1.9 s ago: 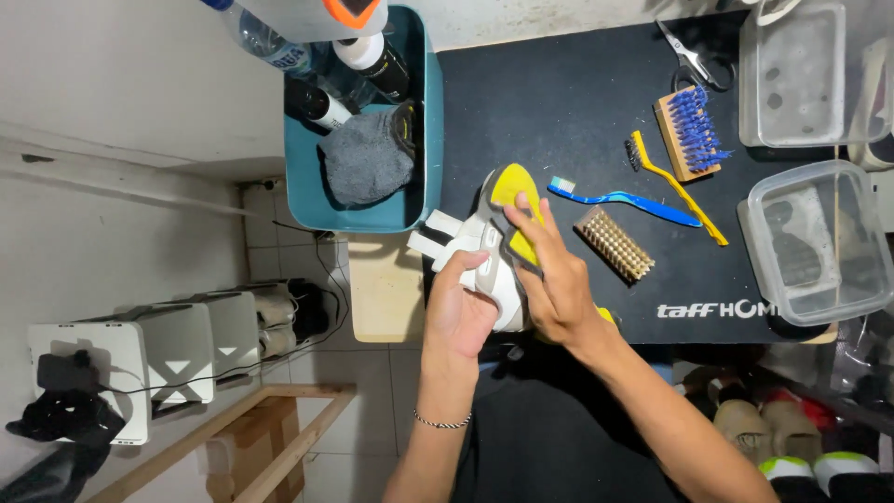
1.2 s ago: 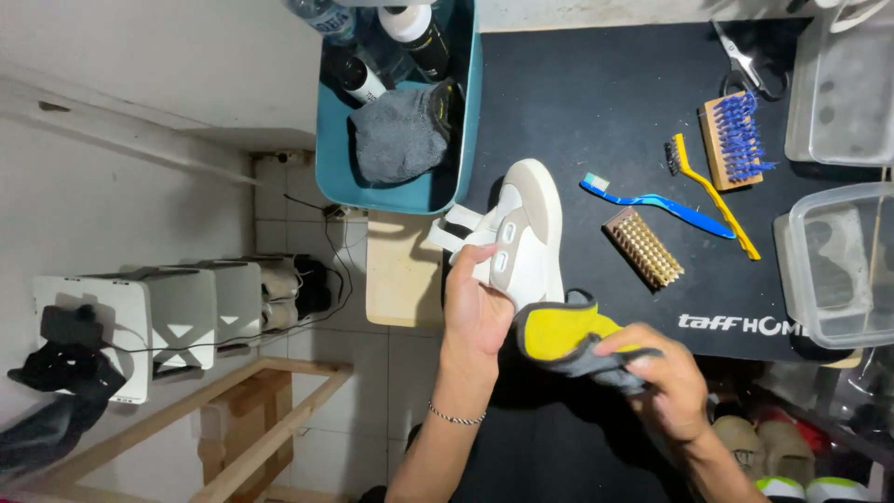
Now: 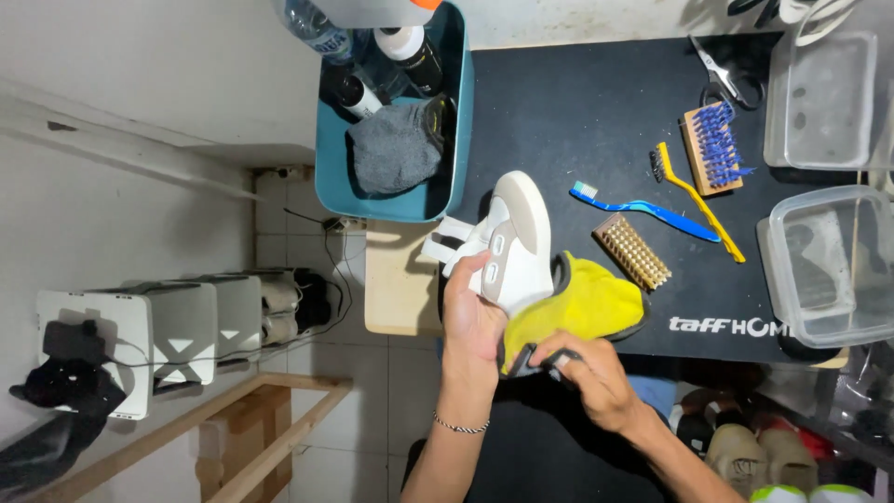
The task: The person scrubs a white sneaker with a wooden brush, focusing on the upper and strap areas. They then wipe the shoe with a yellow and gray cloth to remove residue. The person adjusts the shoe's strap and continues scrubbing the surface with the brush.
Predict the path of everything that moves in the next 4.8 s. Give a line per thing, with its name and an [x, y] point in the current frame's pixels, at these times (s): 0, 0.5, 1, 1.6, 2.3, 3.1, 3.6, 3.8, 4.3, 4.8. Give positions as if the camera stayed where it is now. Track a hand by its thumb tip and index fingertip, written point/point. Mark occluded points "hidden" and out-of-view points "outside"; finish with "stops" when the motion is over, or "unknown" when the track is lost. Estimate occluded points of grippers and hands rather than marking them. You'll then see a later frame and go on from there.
white sneaker with straps: [510, 245] [512, 252] [490, 227] [506, 249] [514, 242] [525, 209] [557, 212] [576, 235] [562, 193] [585, 250]
yellow and gray cloth: [580, 310] [599, 208] [554, 241] [640, 279] [586, 298] [572, 276] [735, 319] [744, 288] [600, 321] [695, 230]
left hand: [487, 253]/[501, 236] [494, 243]/[493, 223] [487, 239]/[498, 236] [481, 255]/[488, 227] [498, 292]/[496, 327] [549, 250]/[554, 240] [497, 259]/[528, 297] [528, 288]/[556, 323] [529, 247]/[553, 231] [598, 287]/[584, 226]
right hand: [563, 354]/[536, 362] [629, 200]/[640, 142] [526, 303]/[509, 285] [719, 294]/[693, 257] [572, 349]/[616, 275] [565, 347]/[539, 299] [752, 323]/[711, 302] [824, 295]/[790, 236] [647, 393]/[601, 356] [711, 305]/[700, 282]

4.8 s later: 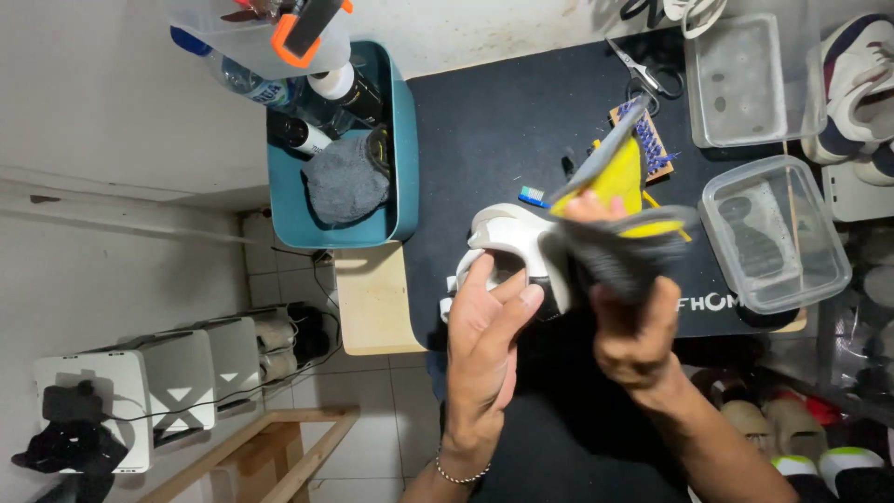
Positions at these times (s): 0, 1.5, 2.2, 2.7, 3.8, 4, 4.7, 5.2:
white sneaker with straps: [514, 256] [516, 297] [468, 275] [490, 306] [479, 311] [484, 310] [489, 288] [473, 277]
yellow and gray cloth: [617, 224] [620, 204] [516, 272] [616, 292] [612, 275] [602, 264] [551, 327] [499, 297]
left hand: [527, 289]/[514, 233] [495, 331]/[486, 324] [506, 307]/[503, 278] [470, 316]/[470, 310] [430, 292]/[427, 326] [441, 290]/[449, 318] [468, 271]/[482, 285] [467, 270]/[483, 266]
right hand: [642, 292]/[629, 271] [662, 205]/[619, 174] [538, 322]/[518, 318] [647, 285]/[621, 272] [648, 273]/[608, 236] [584, 295]/[596, 240] [561, 339]/[578, 349] [487, 328]/[505, 322]

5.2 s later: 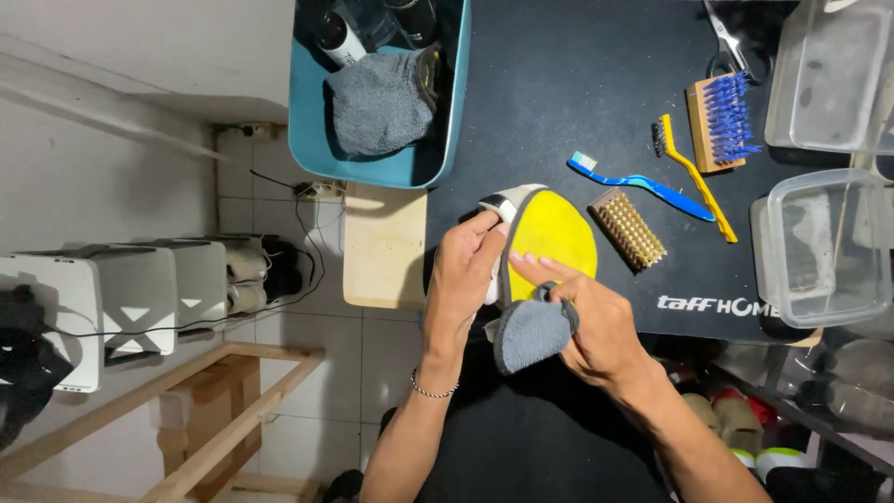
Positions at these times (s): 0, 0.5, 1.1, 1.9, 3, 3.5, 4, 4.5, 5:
white sneaker with straps: [503, 245] [531, 271] [510, 253] [538, 266] [551, 262] [549, 250] [539, 239] [539, 237] [549, 218]
yellow and gray cloth: [545, 272] [631, 312] [571, 287] [672, 258] [601, 345] [594, 290] [562, 331] [616, 239] [565, 256]
left hand: [499, 236]/[516, 234] [516, 242]/[489, 260] [525, 265]/[503, 268] [502, 290]/[517, 239] [554, 221]/[539, 244] [527, 250]/[528, 256] [471, 256]/[490, 251] [484, 251]/[498, 237] [515, 259]/[510, 213]
right hand: [528, 305]/[544, 301] [623, 316]/[615, 302] [553, 308]/[576, 272] [669, 246]/[673, 215] [631, 351]/[623, 323] [579, 268]/[584, 272] [543, 341]/[532, 352] [613, 273]/[616, 226] [561, 292]/[545, 261]

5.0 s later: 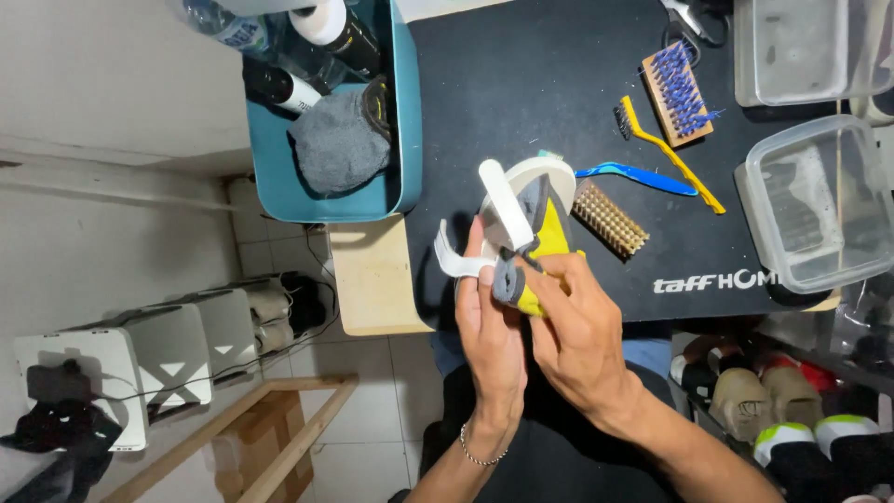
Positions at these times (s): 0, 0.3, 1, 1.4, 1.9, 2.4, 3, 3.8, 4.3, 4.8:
white sneaker with straps: [514, 217] [519, 222] [532, 213] [507, 222] [516, 238] [524, 267] [507, 252] [509, 295] [505, 317] [504, 318]
yellow and gray cloth: [538, 251] [534, 308] [585, 273] [650, 316] [599, 249] [630, 300] [616, 286] [625, 330] [623, 345] [618, 342]
left hand: [484, 264]/[477, 217] [454, 267]/[447, 221] [511, 253]/[456, 201] [475, 270]/[430, 210] [526, 299]/[480, 230] [473, 271]/[438, 203] [413, 296]/[395, 242] [471, 362]/[444, 309] [442, 382]/[434, 339] [450, 409]/[442, 346]
right hand: [540, 289]/[517, 260] [556, 324]/[532, 314] [541, 303]/[548, 295] [677, 302]/[663, 306] [557, 288]/[562, 293] [670, 268]/[658, 290] [623, 267]/[624, 252] [596, 309]/[596, 288] [582, 324]/[579, 274] [569, 314]/[564, 289]

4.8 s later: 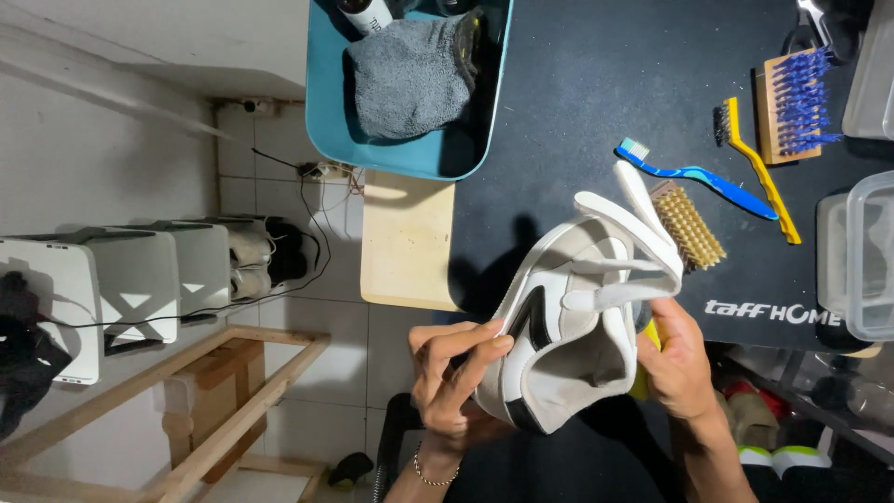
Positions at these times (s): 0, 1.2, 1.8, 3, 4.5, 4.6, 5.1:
white sneaker with straps: [576, 319] [534, 288] [532, 334] [574, 260] [601, 250] [601, 259] [591, 263]
yellow and gray cloth: [645, 356] [676, 280] [650, 227] stops
left hand: [522, 416]/[506, 340] [492, 361]/[458, 289] [453, 421]/[442, 310] [602, 286]/[581, 250] [563, 307]/[562, 269] [556, 306]/[558, 265] [549, 309]/[539, 268]
right hand: [622, 322]/[613, 294] [714, 274]/[756, 236] [635, 283]/[626, 230] [589, 301]/[611, 265] [596, 340]/[584, 323] [594, 333]/[588, 330] [592, 328]/[601, 317]

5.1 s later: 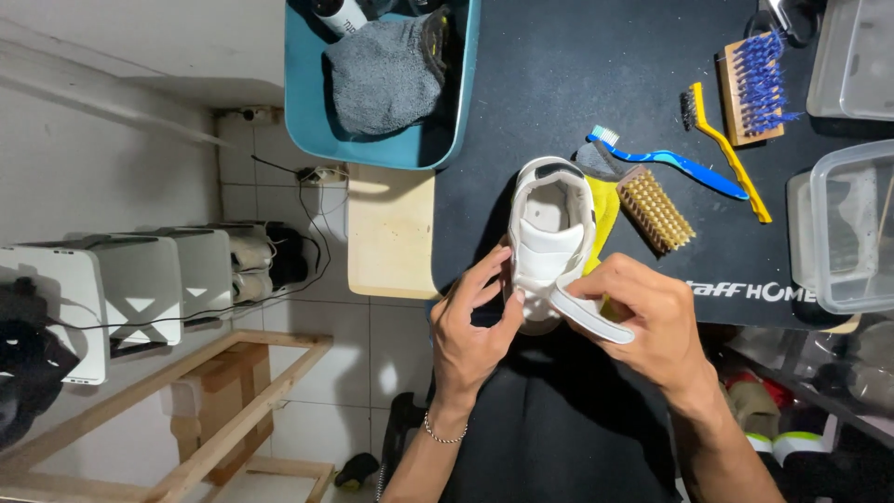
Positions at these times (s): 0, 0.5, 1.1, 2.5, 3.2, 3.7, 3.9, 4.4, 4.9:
left hand: [519, 292]/[507, 253] [525, 296]/[513, 256] [518, 281]/[508, 266] [522, 277]/[495, 249] [512, 273]/[500, 243] [512, 267]/[510, 249] [482, 260]/[485, 253] [417, 293]/[449, 258] [564, 327]/[501, 257]
right hand: [557, 307]/[567, 298] [562, 280]/[560, 278] [549, 292]/[545, 273] [536, 289]/[522, 282] [556, 267]/[556, 262] [539, 261]/[535, 248] [541, 273]/[549, 226] [584, 232]/[572, 199] [553, 316]/[532, 245]

